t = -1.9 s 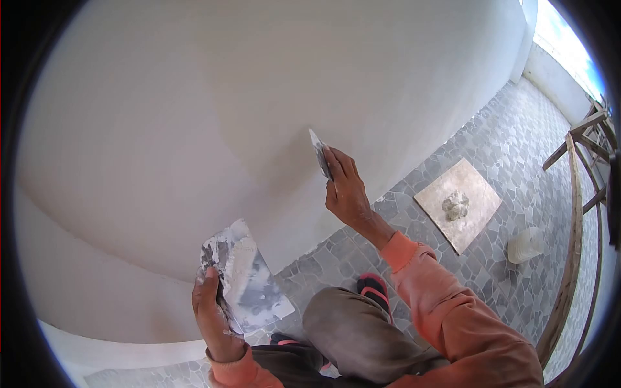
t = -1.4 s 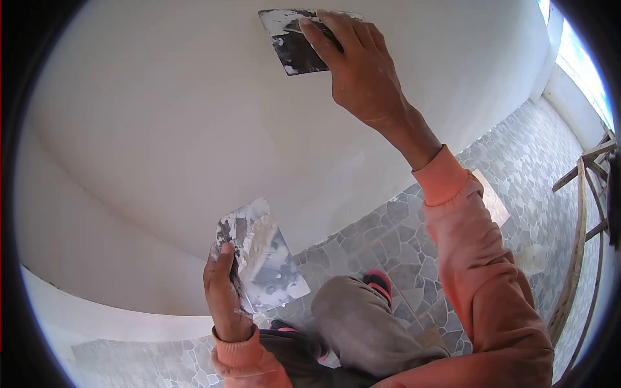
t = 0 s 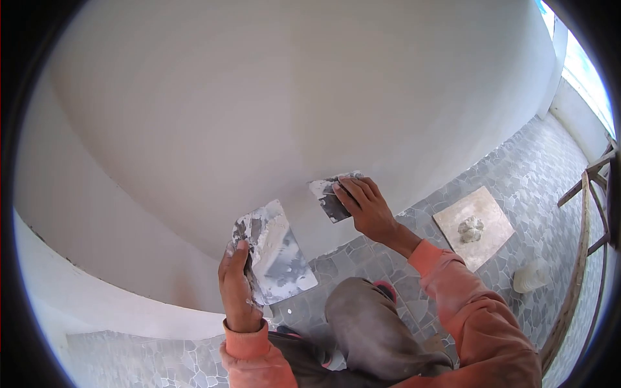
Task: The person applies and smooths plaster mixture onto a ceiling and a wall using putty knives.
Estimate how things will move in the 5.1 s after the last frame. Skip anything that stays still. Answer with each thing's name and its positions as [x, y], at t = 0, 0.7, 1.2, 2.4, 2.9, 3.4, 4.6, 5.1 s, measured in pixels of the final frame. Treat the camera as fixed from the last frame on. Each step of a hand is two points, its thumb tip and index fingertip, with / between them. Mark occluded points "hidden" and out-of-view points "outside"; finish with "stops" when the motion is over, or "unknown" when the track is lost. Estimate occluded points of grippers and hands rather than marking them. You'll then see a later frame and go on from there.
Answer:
dark metal plaster scraper: [339, 196] [354, 167] [330, 155] [361, 193] [317, 294] [383, 251] [371, 265] [377, 269]
wide gray plaster-covered scraper: [272, 253] [271, 255] [271, 254] [292, 257] [285, 251] [327, 266] [340, 252] [343, 270]
left hand: [241, 243]/[250, 234] [240, 244]/[250, 234] [241, 244]/[251, 236] [261, 246]/[277, 235] [272, 267]/[282, 248] [302, 251]/[314, 244] [320, 281]/[322, 260] [337, 306]/[333, 274]
right hand: [352, 204]/[339, 187] [369, 173]/[353, 155] [339, 165]/[325, 146] [371, 225]/[357, 197] [342, 291]/[307, 293] [400, 254]/[375, 246] [385, 264]/[378, 259] [396, 261]/[385, 263]

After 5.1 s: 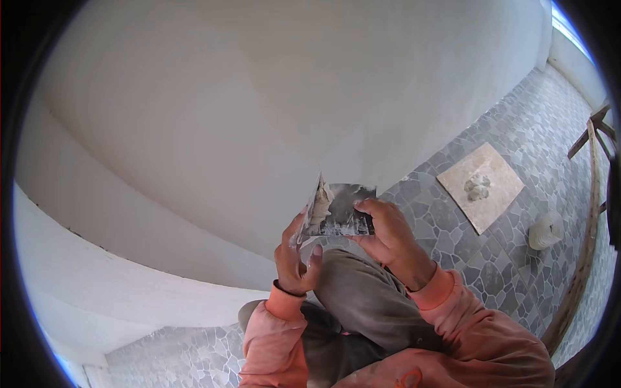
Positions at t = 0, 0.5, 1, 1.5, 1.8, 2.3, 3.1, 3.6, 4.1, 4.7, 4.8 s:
dark metal plaster scraper: [344, 210] [349, 214] [345, 218] [366, 172] [329, 185] [347, 204] [340, 218] [339, 201] [387, 186] [344, 210] [341, 207]
wide gray plaster-covered scraper: [311, 210] [320, 221] [318, 222] [299, 219] [304, 224] [299, 218] [312, 204] [310, 205] [284, 206] [294, 212] [294, 213]
left hand: [312, 243]/[303, 214] [303, 242]/[318, 213] [301, 243]/[314, 216] [293, 237]/[294, 215] [283, 218]/[295, 208] [276, 209]/[286, 202] [311, 218]/[300, 203] [314, 220]/[303, 202] [261, 197]/[267, 213] [288, 201]/[285, 209] [288, 203]/[285, 210]
right hand: [359, 201]/[351, 204] [359, 207]/[353, 207] [358, 215]/[350, 211] [385, 171]/[378, 165] [345, 210]/[328, 189] [370, 205]/[338, 200] [349, 224]/[347, 217] [350, 197]/[341, 196] [395, 184]/[392, 180] [351, 208]/[351, 203] [344, 206]/[346, 203]

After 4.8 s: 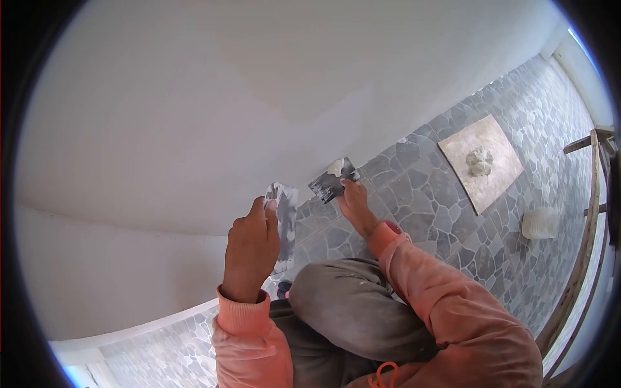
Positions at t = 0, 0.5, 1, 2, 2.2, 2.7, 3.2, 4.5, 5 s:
dark metal plaster scraper: [334, 180] [326, 169] [312, 145] [343, 159] [340, 149] [331, 107] [379, 159] [368, 109] [378, 88]
wide gray plaster-covered scraper: [282, 221] [277, 233] [277, 238] [282, 242] [283, 241] [286, 243] [287, 244] [288, 244] [282, 251]
left hand: [272, 207]/[267, 215] [268, 216]/[263, 220] [270, 219]/[265, 227] [275, 220]/[271, 227] [276, 219]/[270, 229] [278, 220]/[271, 230] [276, 222]/[271, 226] [280, 222]/[272, 230] [272, 235]/[264, 233]
right hand: [339, 180]/[340, 176] [327, 167]/[332, 163] [321, 135]/[316, 134] [356, 148]/[348, 145] [354, 134]/[346, 134] [351, 86]/[342, 84] [400, 153]/[393, 143] [395, 97]/[385, 92] [370, 113]/[384, 82]

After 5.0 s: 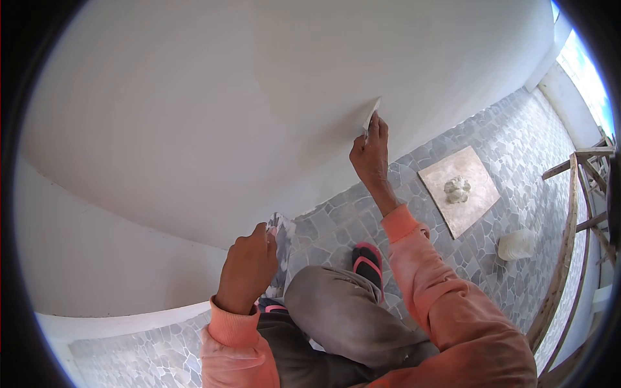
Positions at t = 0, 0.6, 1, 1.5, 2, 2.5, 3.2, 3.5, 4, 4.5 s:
dark metal plaster scraper: [372, 117] [372, 170] [361, 147] [386, 117] [312, 164] [335, 195] [315, 146] [319, 115] [343, 189] [333, 157]
right hand: [363, 139]/[377, 113] [375, 169]/[372, 166] [356, 155]/[365, 134] [386, 130]/[390, 111] [316, 184]/[316, 153] [339, 193]/[338, 190] [318, 131]/[322, 131] [333, 107]/[323, 98] [354, 181]/[347, 176] [348, 146]/[340, 142]

